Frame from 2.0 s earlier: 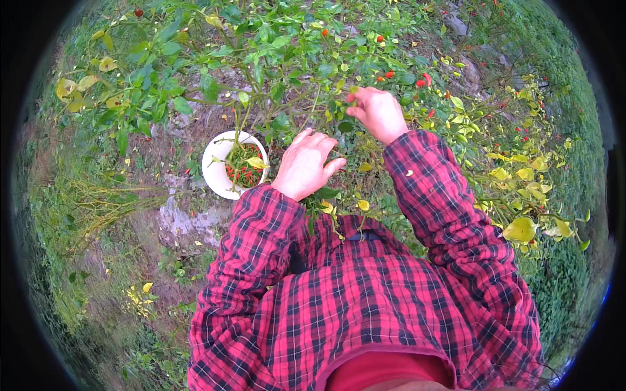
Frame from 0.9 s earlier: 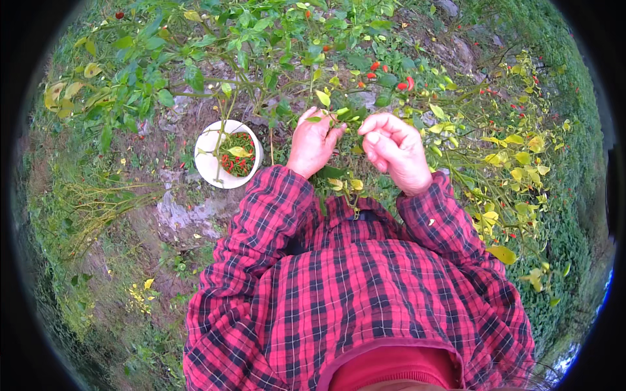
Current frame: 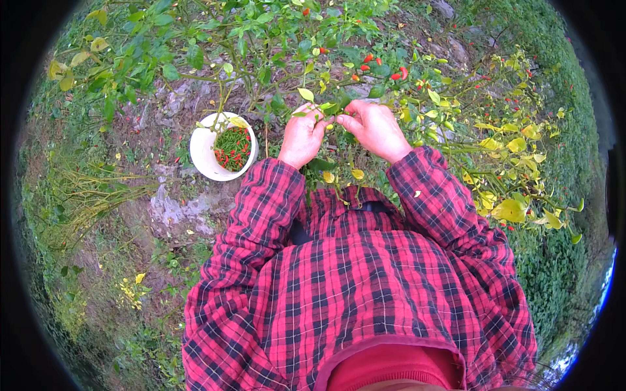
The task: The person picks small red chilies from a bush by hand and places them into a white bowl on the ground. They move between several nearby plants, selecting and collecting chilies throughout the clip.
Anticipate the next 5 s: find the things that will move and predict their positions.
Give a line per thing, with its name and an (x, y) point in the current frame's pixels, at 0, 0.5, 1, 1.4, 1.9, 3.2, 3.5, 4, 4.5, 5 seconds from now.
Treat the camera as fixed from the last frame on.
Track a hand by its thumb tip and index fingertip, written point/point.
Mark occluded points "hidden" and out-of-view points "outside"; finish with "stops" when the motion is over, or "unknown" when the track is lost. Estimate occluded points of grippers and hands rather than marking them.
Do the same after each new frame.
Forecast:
handful of small green chilies: (379, 107) (381, 101) hidden hidden hidden (351, 117) (498, 92) (509, 122) hidden hidden
left hand: (328, 122)/(330, 116) (324, 112)/(321, 109) (329, 114)/(329, 104) (330, 111)/(327, 105) (331, 120)/(325, 116) (341, 126)/(339, 129) (343, 129)/(355, 74) (547, 288)/(546, 274) (463, 183)/(448, 171) (406, 87)/(418, 62)
right hand: (342, 119)/(352, 116) (388, 85)/(376, 83) (344, 120)/(343, 110) (356, 100)/(355, 109) (336, 101)/(336, 94) (360, 99)/(356, 105) (510, 73)/(499, 77) (510, 109)/(498, 78) (485, 103)/(472, 97) (475, 109)/(460, 104)

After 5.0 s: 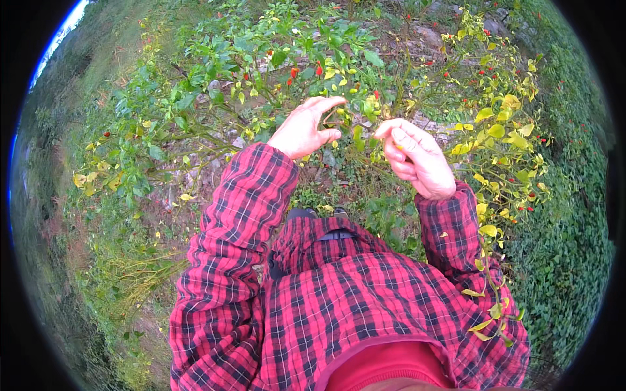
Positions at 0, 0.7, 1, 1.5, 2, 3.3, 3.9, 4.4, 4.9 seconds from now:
handful of small green chilies: hidden hidden (354, 171) (333, 160) (320, 157) (312, 138) (313, 167) (314, 190) (311, 210)
leafy chili branch: (347, 103) (329, 140) (302, 154) (294, 160) (289, 166) (294, 164) (298, 162) (293, 166) (301, 152)
left hand: (339, 133)/(343, 101) (310, 179)/(318, 167) (287, 171)/(293, 164) (280, 183)/(286, 177) (275, 188)/(279, 184) (280, 188)/(286, 181) (275, 186)/(281, 182) (269, 180)/(275, 172) (280, 178)/(281, 150)
right hand: (395, 134)/(379, 136) (297, 172)/(308, 176) (364, 143)/(347, 159) (300, 169)/(317, 162) (325, 143)/(315, 159) (282, 138)/(289, 130) (326, 137)/(318, 159) (325, 165)/(316, 162) (288, 206)/(294, 200)

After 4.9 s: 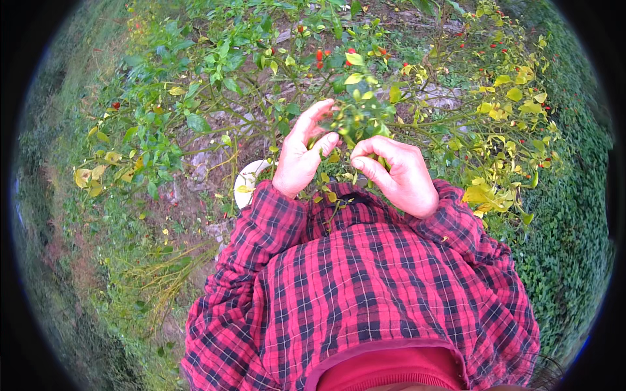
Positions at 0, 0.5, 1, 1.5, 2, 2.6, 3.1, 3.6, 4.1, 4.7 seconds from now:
handful of small green chilies: (381, 162) (376, 156) (403, 150) (407, 89) (399, 121) (407, 131) (414, 140) (408, 154) (405, 146) (380, 137)
leafy chili branch: (359, 106) (404, 71) (404, 71) (404, 71) (397, 81) (353, 87) (384, 96) (369, 109) (357, 90) (351, 101)
left hand: (336, 134)/(332, 105) (358, 169)/(355, 157) (340, 143)/(347, 121) (360, 122)/(363, 105) (369, 113)/(372, 105) (308, 99)/(309, 95) (358, 141)/(346, 109) (367, 144)/(363, 139) (340, 125)/(333, 124) (354, 143)/(358, 125)
right hand: (357, 160)/(361, 155) (356, 156)/(364, 150) (388, 148)/(378, 144) (396, 86)/(407, 83) (377, 109)/(381, 114) (423, 134)/(415, 123) (389, 133)/(393, 128) (383, 151)/(381, 151) (402, 117)/(390, 129) (359, 130)/(360, 127)

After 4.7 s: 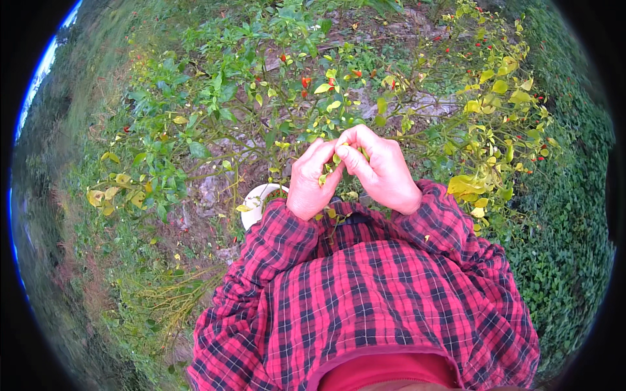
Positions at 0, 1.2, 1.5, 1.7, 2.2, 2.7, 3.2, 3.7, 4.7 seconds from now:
handful of small green chilies: (363, 153) (372, 153) (390, 122) (375, 133) (358, 128) (339, 123) (336, 102) (333, 79) (330, 72)
leafy chili branch: (331, 122) (309, 143) (261, 164) (241, 170) (243, 186) (248, 189) (246, 192) (248, 192) (255, 196)
left hand: (342, 161)/(343, 143) (304, 185)/(316, 170) (263, 204)/(264, 184) (247, 207)/(242, 193) (250, 227)/(245, 208) (259, 234)/(251, 213) (258, 234)/(250, 216) (258, 234)/(252, 218) (263, 233)/(257, 221)
right hand: (341, 149)/(343, 146) (342, 151)/(343, 158) (384, 93)/(377, 108) (360, 103)/(361, 121) (302, 131)/(302, 118) (322, 100)/(322, 120) (298, 101)/(299, 86) (318, 56)/(319, 73) (313, 51)/(312, 61)

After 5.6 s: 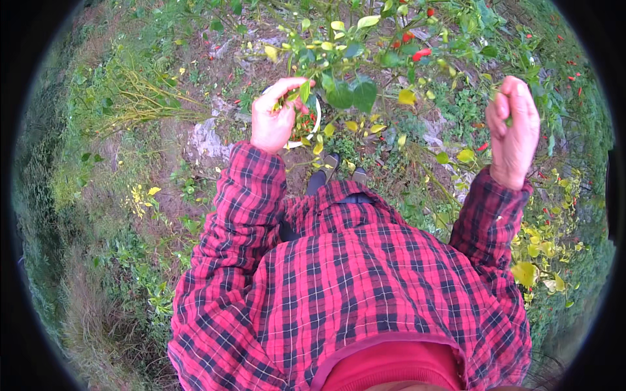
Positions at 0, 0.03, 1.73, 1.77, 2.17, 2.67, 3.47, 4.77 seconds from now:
leafy chili branch: (333, 64) (332, 62) (332, 88) (329, 87) (322, 86) (308, 89) (317, 118) (308, 112)
left hand: (291, 103)/(306, 85) (292, 100)/(306, 81) (290, 121)/(304, 105) (287, 120)/(300, 104) (278, 120)/(295, 104) (281, 115)/(291, 99) (280, 139)/(295, 125) (276, 133)/(285, 123)
right hand: (517, 86)/(503, 89) (512, 90)/(499, 97) (249, 226)/(257, 211) (246, 230)/(253, 214) (258, 251)/(258, 237) (268, 259)/(262, 244) (460, 117)/(456, 119) (429, 88)/(427, 81)

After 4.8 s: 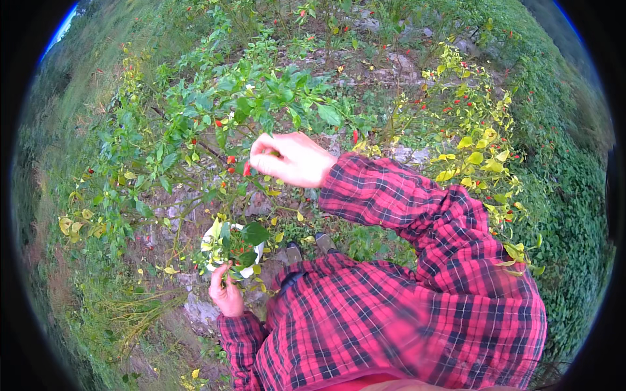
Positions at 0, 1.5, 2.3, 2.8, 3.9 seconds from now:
leafy chili branch: (233, 244) (240, 243) (240, 242) (242, 234) (242, 235)
left hand: (228, 275)/(226, 265) (236, 276)/(234, 262) (239, 277)/(236, 264) (241, 265)/(237, 256) (239, 266)/(234, 256)
right hand: (261, 168)/(259, 161) (283, 166)/(285, 156) (261, 154)/(253, 157) (254, 148)/(261, 140) (265, 150)/(271, 145)

